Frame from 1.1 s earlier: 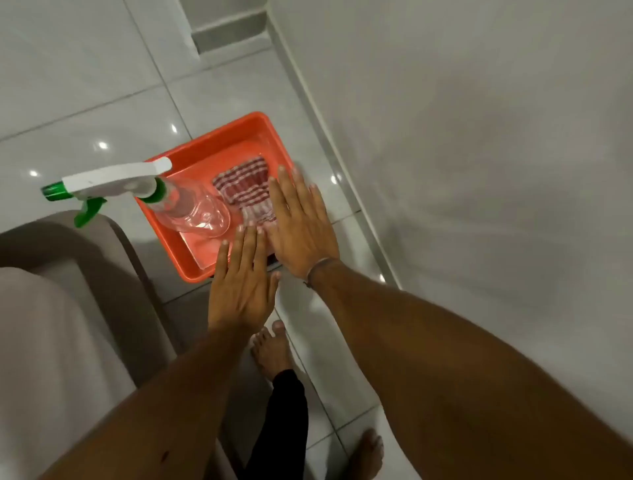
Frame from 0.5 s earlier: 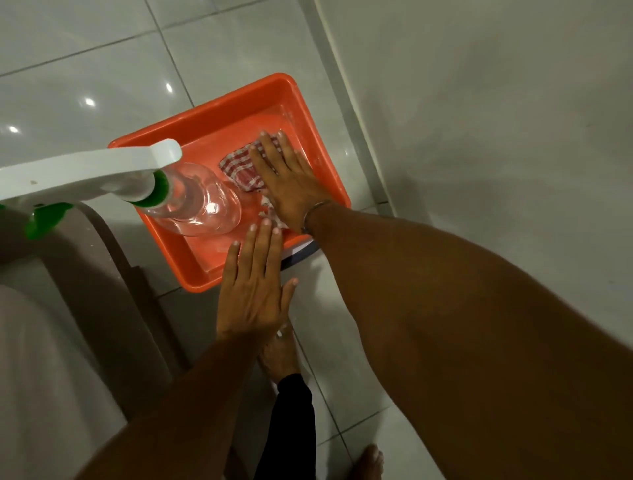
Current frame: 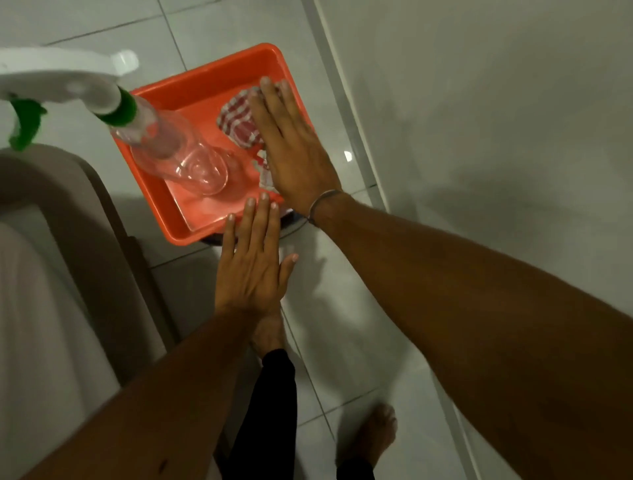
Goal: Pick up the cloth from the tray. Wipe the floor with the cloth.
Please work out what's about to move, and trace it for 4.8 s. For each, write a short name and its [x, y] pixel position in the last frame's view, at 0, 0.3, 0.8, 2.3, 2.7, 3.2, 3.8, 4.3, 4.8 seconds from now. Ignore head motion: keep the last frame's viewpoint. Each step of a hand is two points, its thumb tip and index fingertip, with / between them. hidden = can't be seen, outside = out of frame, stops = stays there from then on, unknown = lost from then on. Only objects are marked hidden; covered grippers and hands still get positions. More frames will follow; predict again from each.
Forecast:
red and white checkered cloth: [247, 127] [350, 227] [373, 306] [383, 292] [400, 337] [394, 323] [394, 320] [389, 300] [397, 329]
left hand: [295, 250]/[270, 205] [349, 322]/[324, 282] [365, 337]/[342, 307] [349, 315]/[337, 292] stops
right hand: [266, 153]/[269, 96] [353, 251]/[372, 200] [375, 318]/[382, 289] [382, 302]/[387, 283] [396, 351]/[404, 326] [389, 334]/[396, 310] [389, 342]/[400, 317] [384, 314]/[391, 293] [397, 346]/[403, 325]

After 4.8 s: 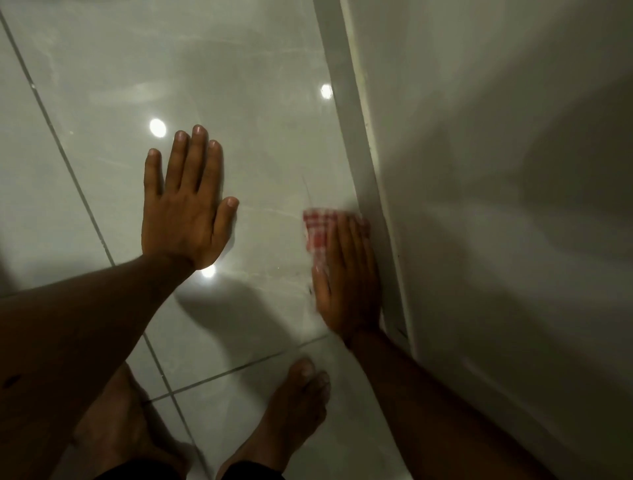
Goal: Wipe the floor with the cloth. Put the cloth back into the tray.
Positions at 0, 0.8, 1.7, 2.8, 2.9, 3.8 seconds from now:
red and white checkered cloth: [327, 238] [298, 122] [302, 147] [285, 98] hidden hidden
right hand: [323, 272]/[340, 234] [291, 149]/[312, 110] [295, 171]/[312, 135] [294, 85]/[305, 8] unknown

